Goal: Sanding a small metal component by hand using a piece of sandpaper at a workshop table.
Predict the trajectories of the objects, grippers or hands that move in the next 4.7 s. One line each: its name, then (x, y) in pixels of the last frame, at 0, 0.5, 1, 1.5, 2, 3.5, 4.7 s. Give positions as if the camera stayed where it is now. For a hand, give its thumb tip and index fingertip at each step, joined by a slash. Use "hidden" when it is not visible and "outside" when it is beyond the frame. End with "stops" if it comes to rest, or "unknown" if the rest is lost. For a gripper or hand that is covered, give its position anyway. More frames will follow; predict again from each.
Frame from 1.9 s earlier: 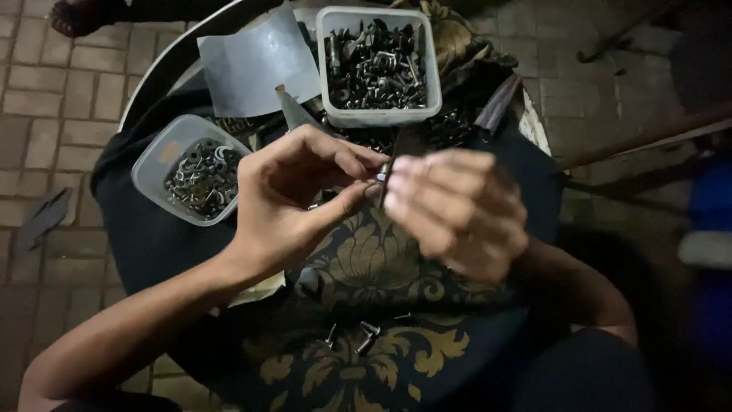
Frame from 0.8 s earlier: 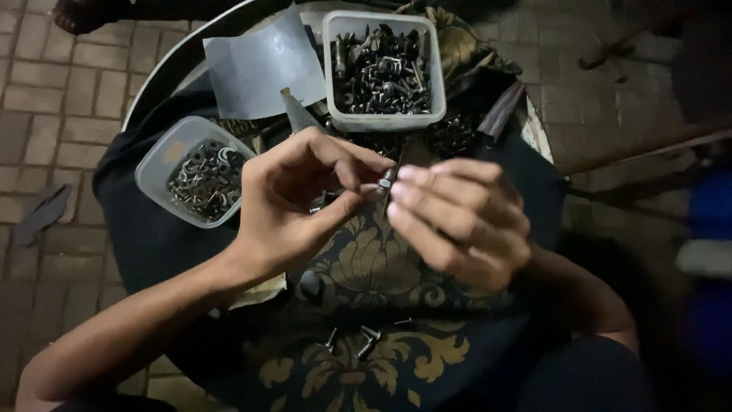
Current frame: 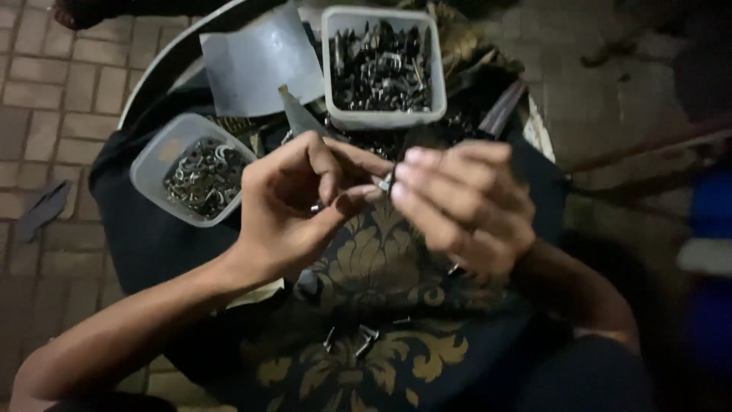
small dark sandpaper piece: (421, 144) (426, 135) (426, 140) (412, 151) (413, 145) (406, 172) (419, 160)
left hand: (370, 197)/(333, 202) (366, 198)/(326, 210) (365, 190)/(323, 193) (367, 189)/(327, 201) (367, 189)/(317, 201) (362, 195)/(311, 214) (366, 199)/(308, 220)
right hand: (399, 189)/(399, 196) (408, 186)/(410, 178) (430, 236)/(415, 184) (403, 207)/(391, 199) (409, 204)/(391, 191) (378, 223)/(377, 228) (393, 205)/(390, 213)

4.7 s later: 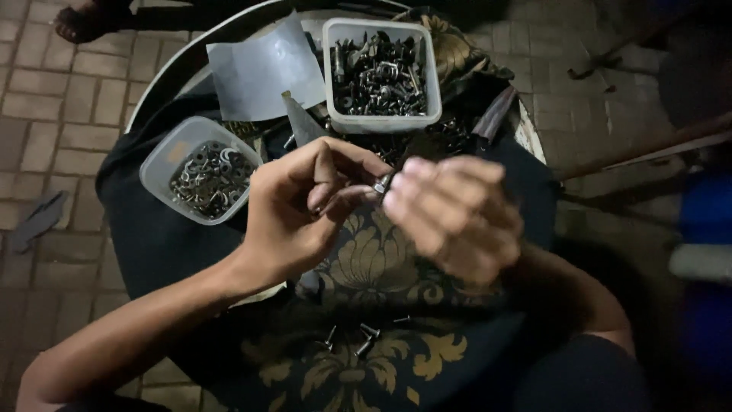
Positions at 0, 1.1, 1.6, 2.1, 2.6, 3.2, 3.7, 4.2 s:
small silver metal bolt: (382, 184) (381, 185) (381, 186) (378, 171) (375, 160) (372, 151) (366, 144) (375, 163)
small dark sandpaper piece: (419, 153) (406, 175) (446, 108) (418, 117) (414, 122) (409, 125) (412, 125) (406, 140)
left hand: (369, 190)/(315, 208) (363, 191)/(315, 213) (370, 192)/(314, 197) (365, 182)/(339, 165) (372, 177)/(360, 152) (367, 165)/(370, 144) (367, 161)/(365, 135) (374, 178)/(370, 151)
right hand: (394, 197)/(392, 203) (379, 218)/(376, 225) (442, 153)/(430, 141) (427, 142)/(419, 134) (424, 147)/(412, 140) (416, 151)/(410, 144) (426, 154)/(414, 146) (416, 182)/(412, 165)

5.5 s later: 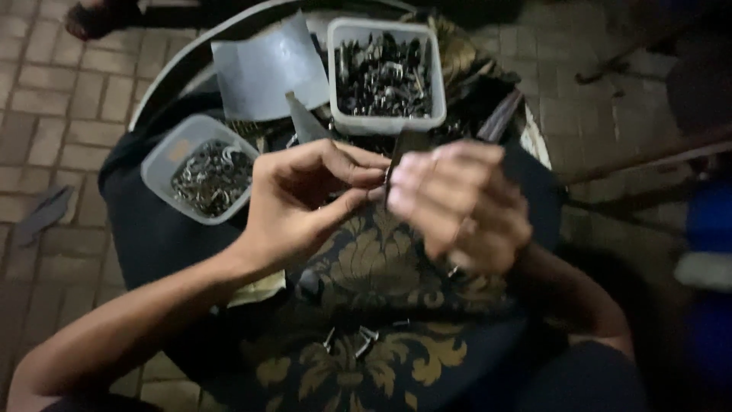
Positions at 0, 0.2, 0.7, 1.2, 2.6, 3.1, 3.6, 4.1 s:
small dark sandpaper piece: (409, 149) (407, 174) (407, 172) (406, 179) (424, 146) stops
left hand: (372, 196)/(370, 184) (375, 201)/(373, 192) (373, 199)/(369, 193) (375, 208)/(375, 199) (378, 200)/(375, 176) (380, 202)/(379, 181) (380, 203)/(373, 171) (381, 202)/(374, 173)
right hand: (422, 250)/(397, 201) (391, 233)/(382, 231) (394, 231)/(381, 226) (392, 229)/(382, 232) (418, 240)/(414, 198) (401, 191)/(394, 200) (410, 193)/(397, 196) (409, 213)/(391, 203)

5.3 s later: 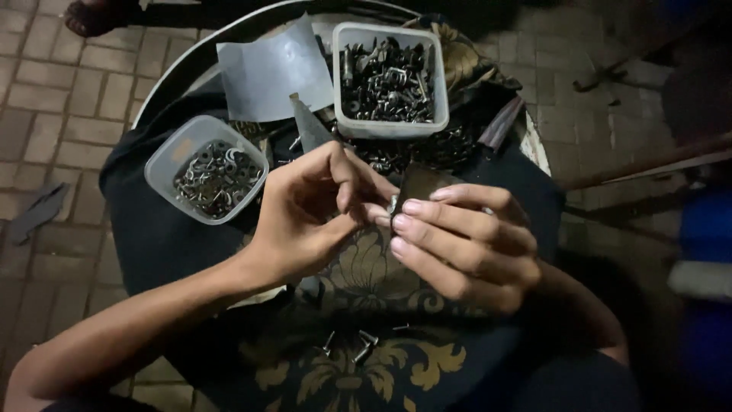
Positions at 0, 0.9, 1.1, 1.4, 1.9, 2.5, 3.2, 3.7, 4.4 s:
small silver metal bolt: (392, 205) (396, 203) (396, 203) (394, 184) (389, 181) (397, 183) (395, 188) (399, 206) (398, 216)
small dark sandpaper piece: (421, 188) (426, 181) (448, 134) (442, 140) (436, 152) (432, 150) (427, 171) (441, 159) (424, 172)
left hand: (384, 212)/(346, 211) (390, 211)/(350, 207) (390, 210)/(346, 205) (383, 192)/(385, 172) (379, 191)/(386, 178) (387, 202)/(399, 180) (385, 205)/(400, 180) (397, 220)/(405, 198) (401, 231)/(400, 215)
right hand: (402, 244)/(394, 247) (401, 238)/(396, 238) (446, 242)/(430, 181) (438, 232)/(428, 189) (436, 247)/(418, 209) (430, 243)/(410, 205) (393, 222)/(398, 228) (432, 240)/(420, 219) (413, 231)/(409, 221)

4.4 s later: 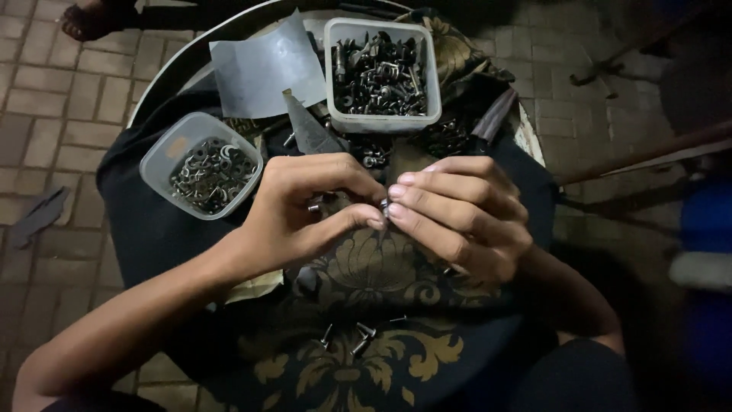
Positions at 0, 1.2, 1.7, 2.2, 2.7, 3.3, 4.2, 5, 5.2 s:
small dark sandpaper piece: (409, 162) (417, 171) (423, 169) (423, 164) (421, 154) (417, 169) (424, 153) (424, 177) (422, 175)
left hand: (389, 222)/(388, 207) (376, 220)/(381, 204) (382, 213)/(389, 199) (381, 213)/(388, 198) (383, 212)/(388, 197) (376, 210)/(387, 197) (380, 215)/(389, 201) stops
right hand: (400, 221)/(395, 212) (406, 228)/(397, 225) (393, 218)/(394, 224) (403, 225)/(395, 219) (413, 235)/(402, 200) (390, 224)/(392, 225) (415, 217)/(405, 204) (400, 226)/(388, 230) (388, 229)/(386, 234)

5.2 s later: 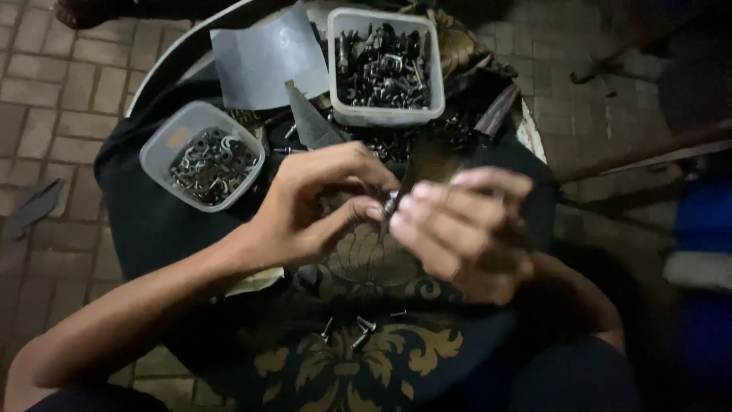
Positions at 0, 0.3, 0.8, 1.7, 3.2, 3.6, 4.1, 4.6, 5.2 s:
small silver metal bolt: (391, 203) (394, 203) (394, 193) (388, 179) (369, 151) (354, 138) hidden hidden hidden
small dark sandpaper piece: (431, 167) (432, 168) (441, 145) (429, 139) (408, 167) (394, 203) (383, 242) stops
left hand: (387, 208)/(395, 195) (389, 207)/(398, 195) (388, 198)/(399, 186) (379, 183)/(387, 172) (358, 155)/(344, 149) (367, 143)/(355, 132) (393, 182)/(378, 165) (341, 215)/(336, 200) (344, 204)/(330, 190)
right hand: (395, 222)/(393, 226) (403, 222)/(397, 227) (416, 219)/(410, 204) (414, 237)/(403, 193) (390, 150)/(393, 140) (379, 177)/(379, 167) (380, 178)/(382, 163) (380, 235)/(372, 218) (382, 225)/(377, 212)

